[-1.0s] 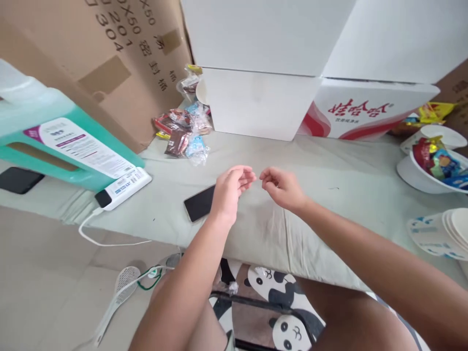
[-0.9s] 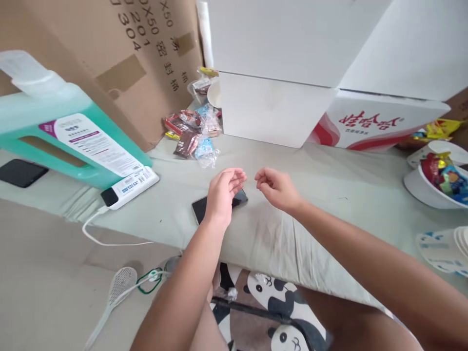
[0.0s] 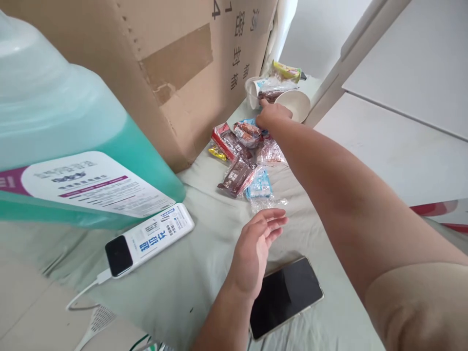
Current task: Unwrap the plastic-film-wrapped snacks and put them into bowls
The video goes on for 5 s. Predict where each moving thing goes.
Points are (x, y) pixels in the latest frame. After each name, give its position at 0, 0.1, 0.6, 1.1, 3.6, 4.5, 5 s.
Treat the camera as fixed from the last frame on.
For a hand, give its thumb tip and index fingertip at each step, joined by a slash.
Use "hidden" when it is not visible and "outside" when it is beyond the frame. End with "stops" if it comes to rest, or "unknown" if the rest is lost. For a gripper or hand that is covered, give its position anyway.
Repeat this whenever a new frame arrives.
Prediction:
white paper bowl with blue leaf print: (294, 104) (294, 104) (294, 104) (291, 44) outside outside outside
bundle of red and silver snack bars: (272, 95) (272, 95) (272, 95) (272, 95) (272, 95) outside (369, 348)
clear plastic wrapping film: (269, 90) (269, 90) (269, 90) (269, 90) (269, 90) outside (368, 346)
left hand: (268, 216)/(284, 215) (273, 221)/(289, 221) (288, 240)/(305, 242) (269, 228)/(288, 234) unknown
right hand: (260, 121)/(262, 106) (260, 119)/(264, 105) (272, 126)/(270, 120) (273, 80)/(264, 89) outside outside outside

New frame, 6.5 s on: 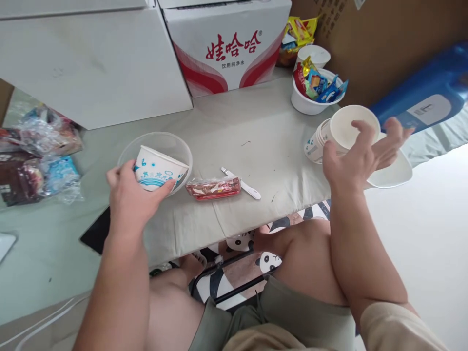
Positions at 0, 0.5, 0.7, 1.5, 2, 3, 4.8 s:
white paper bowl with blue rainbow print: (161, 171) (150, 161) (116, 154) (153, 175) (241, 135) (230, 140) (230, 140)
bundle of red and silver snack bars: (214, 188) (210, 193) (208, 192) (206, 201) (206, 201) (216, 179) (186, 200)
clear plastic wrapping film: (213, 186) (209, 192) (207, 192) (207, 200) (207, 200) (214, 174) (191, 200)
white utility knife: (242, 184) (242, 184) (242, 184) (242, 184) (242, 184) hidden (222, 196)
left hand: (172, 186)/(135, 158) (164, 181)/(122, 157) (136, 189)/(88, 156) (168, 220)/(126, 163) (155, 191)/(129, 166) (182, 194)/(169, 178) (185, 201)/(179, 188)
right hand: (326, 148)/(341, 131) (215, 199)/(208, 185) (211, 198)/(200, 191) (177, 208)/(171, 172) (236, 154)/(253, 134) (210, 194)/(210, 177) (212, 195)/(210, 201)

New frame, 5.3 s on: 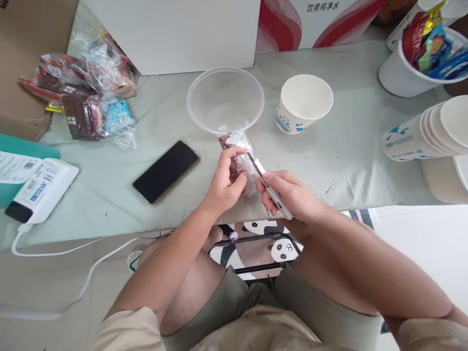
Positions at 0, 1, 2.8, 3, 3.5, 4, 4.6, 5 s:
bundle of red and silver snack bars: (238, 162) (246, 166) (260, 170) (254, 174) (251, 165) (250, 166) (247, 170) (242, 169)
clear plastic wrapping film: (242, 162) (250, 168) (254, 188) (253, 192) (261, 179) (262, 176) (251, 168) (254, 157)
white utility knife: (269, 186) (310, 166) stops
left hand: (251, 173)/(244, 153) (251, 178)/(239, 141) (261, 169)/(246, 176) (252, 167)/(242, 178) (258, 172)/(248, 153) (270, 180)/(251, 156) (257, 169)/(244, 153) (254, 172)/(245, 153)
right hand: (258, 176)/(261, 194) (263, 192)/(267, 155) unknown

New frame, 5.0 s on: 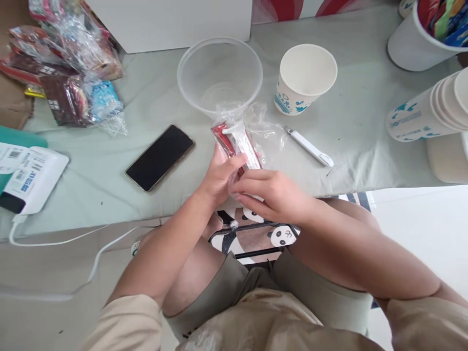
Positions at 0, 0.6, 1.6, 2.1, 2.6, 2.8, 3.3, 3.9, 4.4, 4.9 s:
bundle of red and silver snack bars: (237, 151) (258, 145) (212, 55) (212, 91) stops
clear plastic wrapping film: (250, 138) (252, 163) (183, 159) (192, 183) (259, 139) (247, 143) (238, 158) (222, 164) (235, 158) (243, 144)
left hand: (250, 152)/(240, 135) (243, 164)/(267, 140) (159, 157)/(196, 140) (161, 165)/(211, 150) (211, 134)/(207, 117) (221, 151)/(212, 119) (195, 144)/(194, 131) (194, 143)/(198, 161) (145, 116)/(191, 136) (192, 123)/(198, 154)
right hand: (240, 194)/(239, 201) (241, 161)/(257, 137) (209, 79)/(206, 16) (240, 149)/(247, 131) (316, 105)/(312, 110) (297, 122)/(303, 104) (276, 142)/(280, 116) (270, 159)/(274, 128) (275, 126)/(282, 143) (305, 110)/(299, 129)

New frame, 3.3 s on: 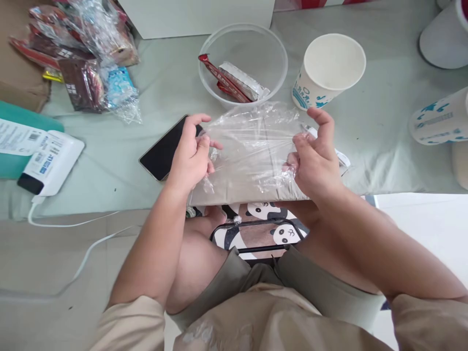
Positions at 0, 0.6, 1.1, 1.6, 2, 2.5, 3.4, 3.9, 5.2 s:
clear plastic wrapping film: (252, 151) (238, 156) (253, 151) (261, 137) (258, 128) (255, 142) (248, 138) (253, 162) (253, 163)
left hand: (210, 134)/(209, 121) (211, 133)/(214, 152) (168, 101)/(209, 125) (213, 111)/(215, 145) (203, 123)/(179, 145) (186, 114)/(175, 121) (189, 124)/(182, 129) (196, 106)/(188, 117) (244, 146)/(220, 149)
right hand: (293, 136)/(300, 109) (286, 153)/(294, 121) (298, 119)/(302, 137) (330, 103)/(319, 124) (336, 114)/(355, 87) (338, 113)/(346, 102) (304, 135)/(311, 138) (306, 130)/(308, 124) (261, 165)/(271, 169)

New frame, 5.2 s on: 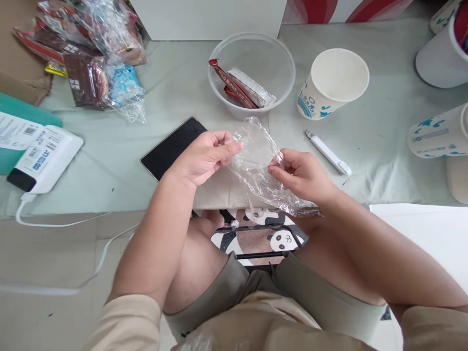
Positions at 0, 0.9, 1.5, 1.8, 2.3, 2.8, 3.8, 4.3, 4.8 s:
clear plastic wrapping film: (260, 168) (273, 156) (261, 162) (256, 165) (253, 172) (257, 169) (277, 163) (273, 179) (268, 161)
left hand: (251, 150)/(227, 153) (264, 165)/(251, 133) (250, 167)/(246, 144) (251, 147)/(252, 165) (260, 161)/(255, 166) (260, 152)/(252, 165) (255, 164)/(254, 151) (267, 179)/(261, 160) (255, 161)/(251, 155)
right hand: (267, 170)/(277, 175) (291, 147)/(310, 126) (276, 179)/(288, 164) (260, 198)/(247, 175) (261, 177)/(251, 158) (256, 177)/(251, 181) (293, 164)/(290, 142) (290, 162)/(293, 163) (282, 163)/(284, 159)

